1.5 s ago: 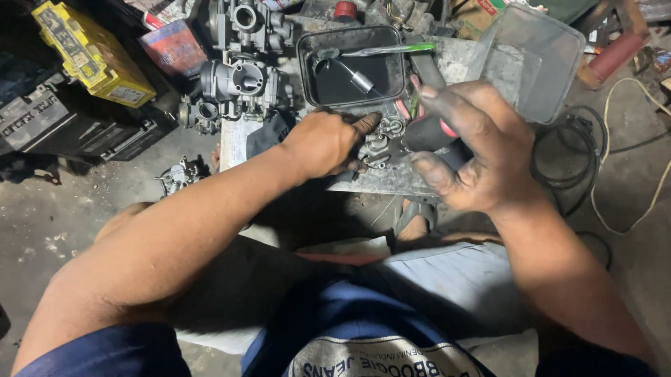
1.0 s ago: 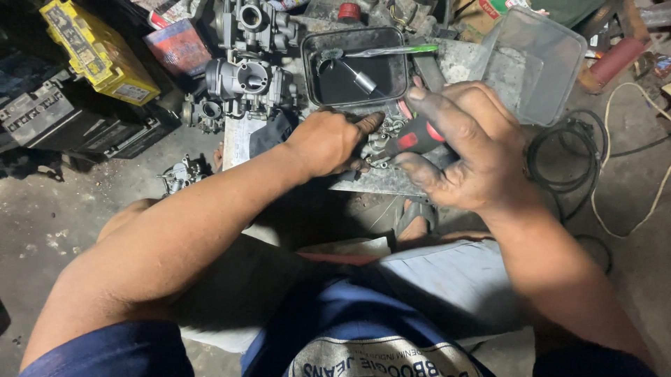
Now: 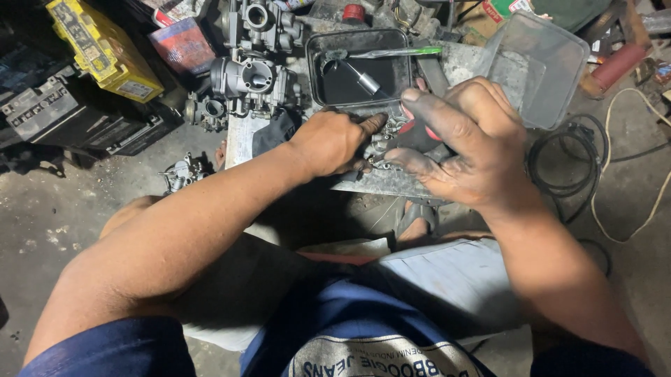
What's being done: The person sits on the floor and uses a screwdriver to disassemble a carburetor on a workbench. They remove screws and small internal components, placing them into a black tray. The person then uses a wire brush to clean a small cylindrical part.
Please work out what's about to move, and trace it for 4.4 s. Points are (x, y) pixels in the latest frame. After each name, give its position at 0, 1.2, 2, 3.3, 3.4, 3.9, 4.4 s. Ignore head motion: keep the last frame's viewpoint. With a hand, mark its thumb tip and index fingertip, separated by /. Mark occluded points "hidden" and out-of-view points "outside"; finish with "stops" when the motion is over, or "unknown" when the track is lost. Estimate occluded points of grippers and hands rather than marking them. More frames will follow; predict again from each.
red and black screwdriver: (418, 135) (421, 133) (419, 128) (418, 131) (416, 134) (428, 118) (430, 110)
left hand: (364, 168)/(376, 112) (362, 164)/(375, 110) (358, 161)/(376, 111) (363, 167)/(374, 111) (358, 160)/(374, 110) (347, 152)/(374, 110) (358, 161)/(375, 112)
right hand: (384, 151)/(406, 97) (384, 139)/(410, 86) (412, 149)/(413, 77) (414, 148)/(408, 80) (390, 146)/(399, 93) (409, 146)/(437, 65) (403, 144)/(419, 98)

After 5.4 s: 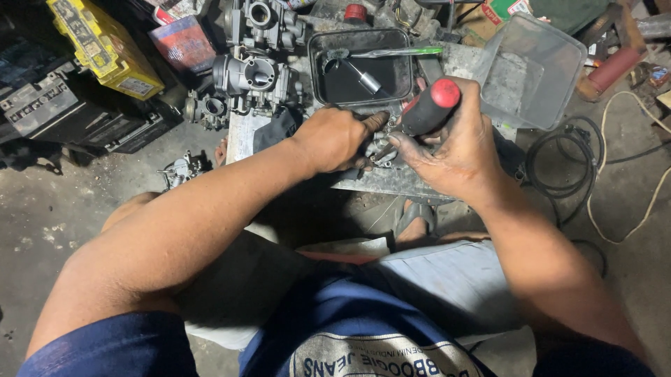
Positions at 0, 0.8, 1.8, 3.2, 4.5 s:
red and black screwdriver: (428, 110) (426, 117) (415, 134) (409, 142) (418, 133)
right hand: (395, 140)/(437, 90) (393, 145)/(436, 93) (389, 157)/(432, 108) (401, 158)/(400, 112) (409, 153)/(416, 91)

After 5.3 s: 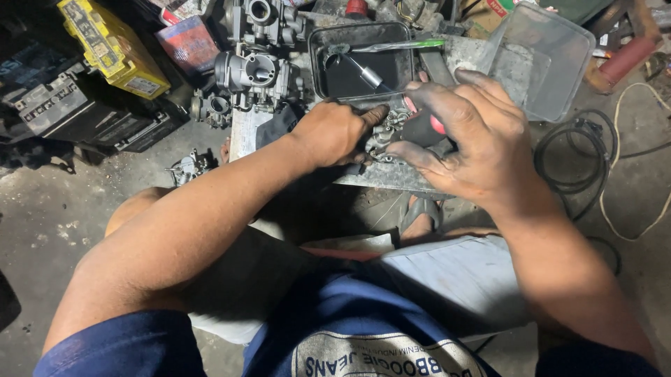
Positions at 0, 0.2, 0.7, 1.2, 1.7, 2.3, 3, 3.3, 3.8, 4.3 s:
red and black screwdriver: (423, 128) (423, 125) (391, 143) (358, 218) hidden hidden hidden hidden hidden hidden
left hand: (357, 154)/(378, 103) (360, 154)/(378, 106) (357, 151)/(347, 136) (358, 155)/(381, 106) (361, 157)/(383, 104) (354, 154)/(381, 104) (382, 146)/(364, 106) (374, 113)/(350, 107) stops
right hand: (386, 147)/(414, 89) (396, 142)/(421, 71) (383, 156)/(389, 123) (401, 144)/(395, 116) (408, 154)/(405, 126) (418, 158)/(414, 129) (404, 145)/(415, 106) (400, 121)/(410, 117) (399, 122)/(402, 121) (401, 124)/(405, 123)

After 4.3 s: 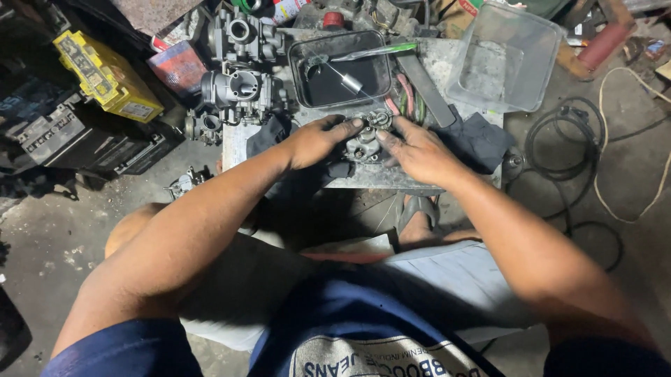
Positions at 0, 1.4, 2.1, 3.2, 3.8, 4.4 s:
right hand: (384, 132)/(390, 131) (361, 157)/(362, 150) (366, 157)/(366, 154) (364, 156)/(368, 152) (373, 152)/(378, 129) (391, 129)/(405, 109)

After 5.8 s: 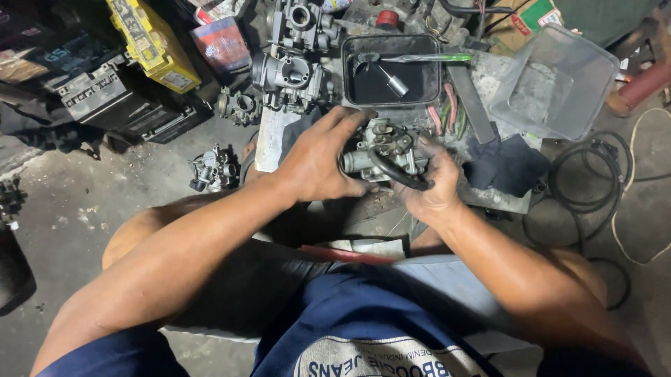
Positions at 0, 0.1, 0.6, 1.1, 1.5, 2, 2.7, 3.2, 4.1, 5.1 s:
small carburetor with black hose: (385, 155) (386, 154) (405, 163) (419, 141) (420, 146) (410, 147) (403, 157) (404, 146) (415, 147) (420, 153)
left hand: (369, 190)/(366, 115) (373, 189)/(369, 113) (388, 188)/(403, 123) (415, 171)/(414, 105) (406, 173)/(414, 108) (395, 175)/(406, 114) (383, 185)/(403, 121) (388, 170)/(406, 105) (388, 178)/(413, 124) (413, 153)/(423, 137)
right hand: (422, 139)/(410, 130) (429, 138)/(414, 130) (430, 140)/(424, 135) (434, 118)/(429, 116) (428, 128)/(422, 124) (426, 131)/(421, 129) (418, 146)/(414, 137) (421, 137)/(415, 130) (431, 115)/(427, 105) (404, 83)/(408, 85)

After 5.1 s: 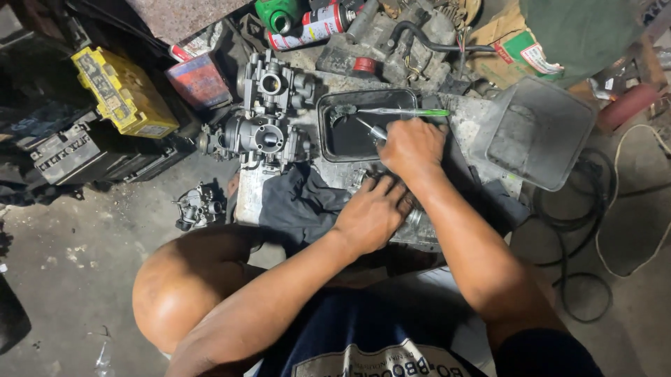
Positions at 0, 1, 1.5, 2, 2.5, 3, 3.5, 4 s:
metal cylindrical slide with needle: (379, 133) (397, 141) (378, 132) (361, 126) (375, 129) (382, 127) (387, 130) (384, 134)
green-handled toothbrush: (404, 112) (404, 112) (403, 114) (422, 116) (419, 122) (408, 146) (414, 140) (427, 129)
left hand: (397, 212)/(406, 196) (393, 145)/(392, 139) (372, 135)/(379, 118) (374, 134)/(353, 108) (391, 138)/(368, 110) (391, 146)/(376, 106) (396, 153)/(379, 119) (395, 151)/(380, 117)
right hand: (386, 142)/(391, 140) (402, 164)/(412, 149) (404, 131)/(408, 115) (442, 133)/(439, 122) (438, 135)/(427, 128) (414, 144)/(424, 152) (423, 132)/(425, 136) (436, 128)/(439, 141)

